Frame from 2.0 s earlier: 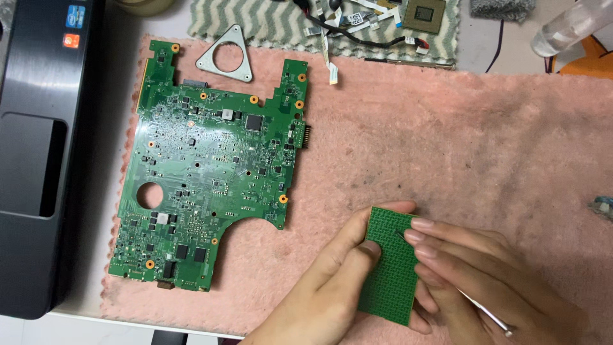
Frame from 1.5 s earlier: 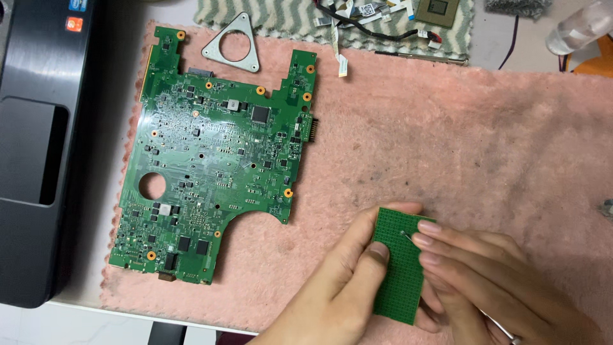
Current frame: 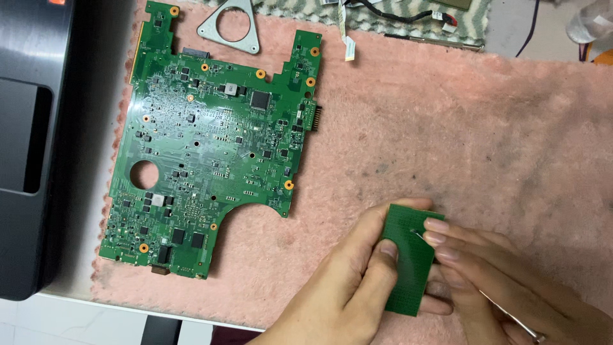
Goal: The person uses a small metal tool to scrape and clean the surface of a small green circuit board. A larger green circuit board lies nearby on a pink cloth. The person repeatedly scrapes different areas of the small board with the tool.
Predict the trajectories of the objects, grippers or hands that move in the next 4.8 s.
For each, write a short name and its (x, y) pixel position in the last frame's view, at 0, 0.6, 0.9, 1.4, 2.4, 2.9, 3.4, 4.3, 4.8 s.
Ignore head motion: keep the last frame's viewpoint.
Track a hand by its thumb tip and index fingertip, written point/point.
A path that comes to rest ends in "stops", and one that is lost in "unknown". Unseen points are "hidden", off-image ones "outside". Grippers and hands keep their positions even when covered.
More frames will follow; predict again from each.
small metal precision screwdriver: (480, 291) (477, 289) (475, 291) (476, 288) (483, 289) (475, 287) (485, 290) (490, 289) (500, 283)
right hand: (452, 277)/(427, 256) (454, 279)/(427, 253) (474, 312)/(428, 266) (490, 331)/(432, 267) (484, 317)/(433, 263) (464, 290)/(429, 264) (476, 299)/(441, 266) (459, 264)/(435, 267) (473, 258)/(437, 260)

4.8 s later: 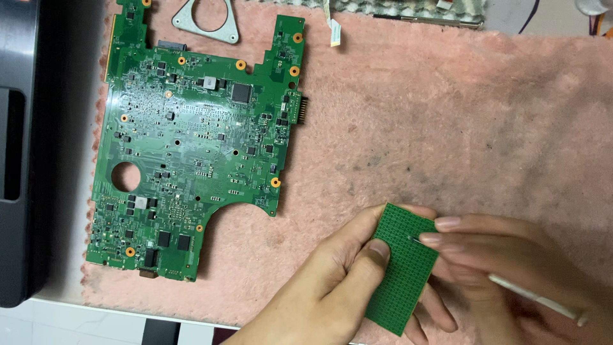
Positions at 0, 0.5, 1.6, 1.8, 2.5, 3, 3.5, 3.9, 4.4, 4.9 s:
small green perforated circuit board: (400, 268) (409, 277) (408, 281) (408, 282) (408, 281) (409, 283) (413, 290) (424, 298) stops
small metal precision screwdriver: (500, 281) (489, 198) (462, 192) (456, 196) (448, 192) (445, 190) (452, 188) (465, 201) (450, 207) (441, 211)
left hand: (388, 247)/(432, 219) (399, 254)/(429, 258) (405, 261)/(436, 264) (406, 262)/(442, 261) (409, 262)/(446, 251) (409, 264)/(445, 255) (412, 270)/(444, 263) (417, 283)/(451, 261) (416, 279)/(453, 267) (419, 282)/(455, 280)
right hand: (470, 254)/(433, 257) (454, 223)/(463, 192) (440, 221)/(443, 199) (438, 224)/(437, 206) (430, 219)/(426, 196) (431, 220)/(420, 197) (436, 222)/(414, 199) (452, 239)/(427, 236) (443, 240)/(424, 217) (432, 238)/(404, 216)

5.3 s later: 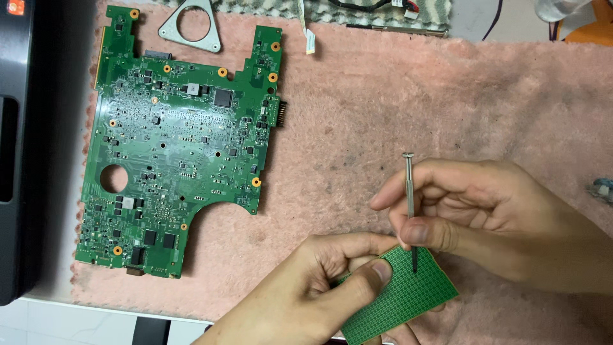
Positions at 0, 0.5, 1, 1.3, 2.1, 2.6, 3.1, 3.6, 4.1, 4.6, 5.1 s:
small metal precision screwdriver: (411, 211) (419, 204) (419, 207) (422, 207) (421, 206) (419, 211) (417, 214) (418, 213) (422, 213) stops
left hand: (392, 272)/(427, 272) (393, 269)/(429, 268) (391, 269)/(430, 263) (390, 269)/(428, 259) (393, 271)/(431, 266) (393, 273)/(431, 270) (396, 272)/(431, 274) (393, 273)/(427, 272) (394, 274)/(428, 262) (394, 273)/(429, 263) (394, 274)/(433, 260)
right hand: (402, 235)/(376, 218) (410, 229)/(384, 207) (411, 233)/(387, 210) (414, 236)/(393, 212) (414, 232)/(392, 212) (413, 238)/(389, 217) (411, 240)/(389, 221) (412, 239)/(388, 221) (415, 238)/(393, 222) stops

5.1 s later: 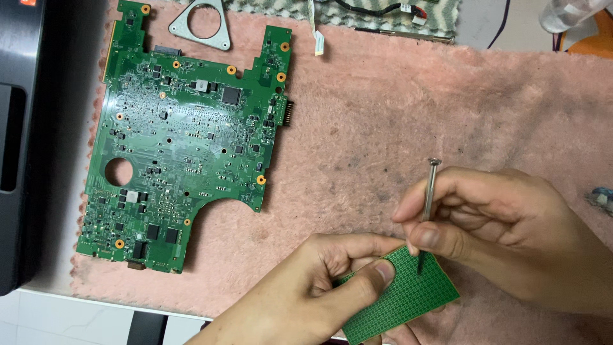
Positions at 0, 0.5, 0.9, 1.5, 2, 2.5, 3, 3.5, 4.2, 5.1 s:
small green perforated circuit board: (397, 293) (396, 294) (395, 292) (397, 290) (395, 290) (395, 290) (392, 285) (379, 266) (377, 260) (381, 260)
small metal precision screwdriver: (426, 215) (426, 217) (428, 216) (434, 207) (430, 212) (432, 214) (432, 211) (498, 230) (456, 290) (438, 305)
left hand: (396, 275)/(434, 263) (395, 274)/(433, 267) (394, 272)/(430, 272) (392, 269)/(430, 265) (392, 268)/(430, 265) (391, 271)/(430, 261) (385, 267)/(414, 255) (378, 254)/(394, 243) (376, 252)/(392, 210) (384, 254)/(400, 219)
right hand: (420, 242)/(400, 224) (419, 244)/(401, 227) (420, 243)/(402, 224) (426, 239)/(408, 222) (423, 238)/(408, 224) (423, 241)/(408, 227) (429, 239)/(411, 222) (454, 236)/(471, 240) (438, 274)/(418, 248) (454, 268)/(415, 247)

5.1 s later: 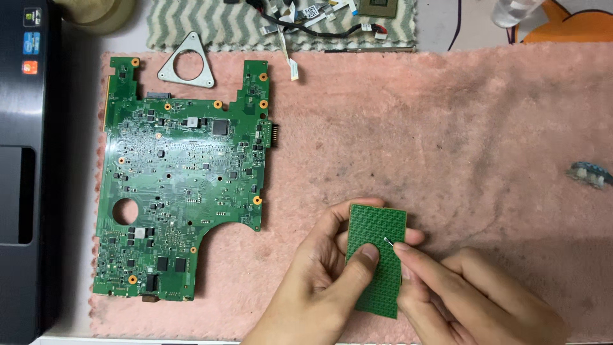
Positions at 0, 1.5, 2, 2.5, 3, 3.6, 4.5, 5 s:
small green perforated circuit board: (374, 261) (376, 254) (374, 255) (375, 252) (375, 250) (375, 247) stops
small metal precision screwdriver: (436, 297) (441, 285) (442, 286) (441, 284) (441, 281) (442, 278) (448, 279) (439, 275)
left hand: (375, 254)/(387, 220) (375, 247)/(383, 209) (373, 249)/(380, 211) (375, 246)/(383, 210) (376, 246)/(382, 207) (375, 246)/(381, 209) (373, 242)/(380, 204) (373, 241)/(381, 202)
right hand: (447, 260)/(406, 245) (435, 256)/(405, 243) (425, 251)/(400, 245) (425, 244)/(398, 241) (422, 243)/(396, 240) (426, 244)/(401, 238) (430, 251)/(406, 240) (423, 243)/(402, 237)

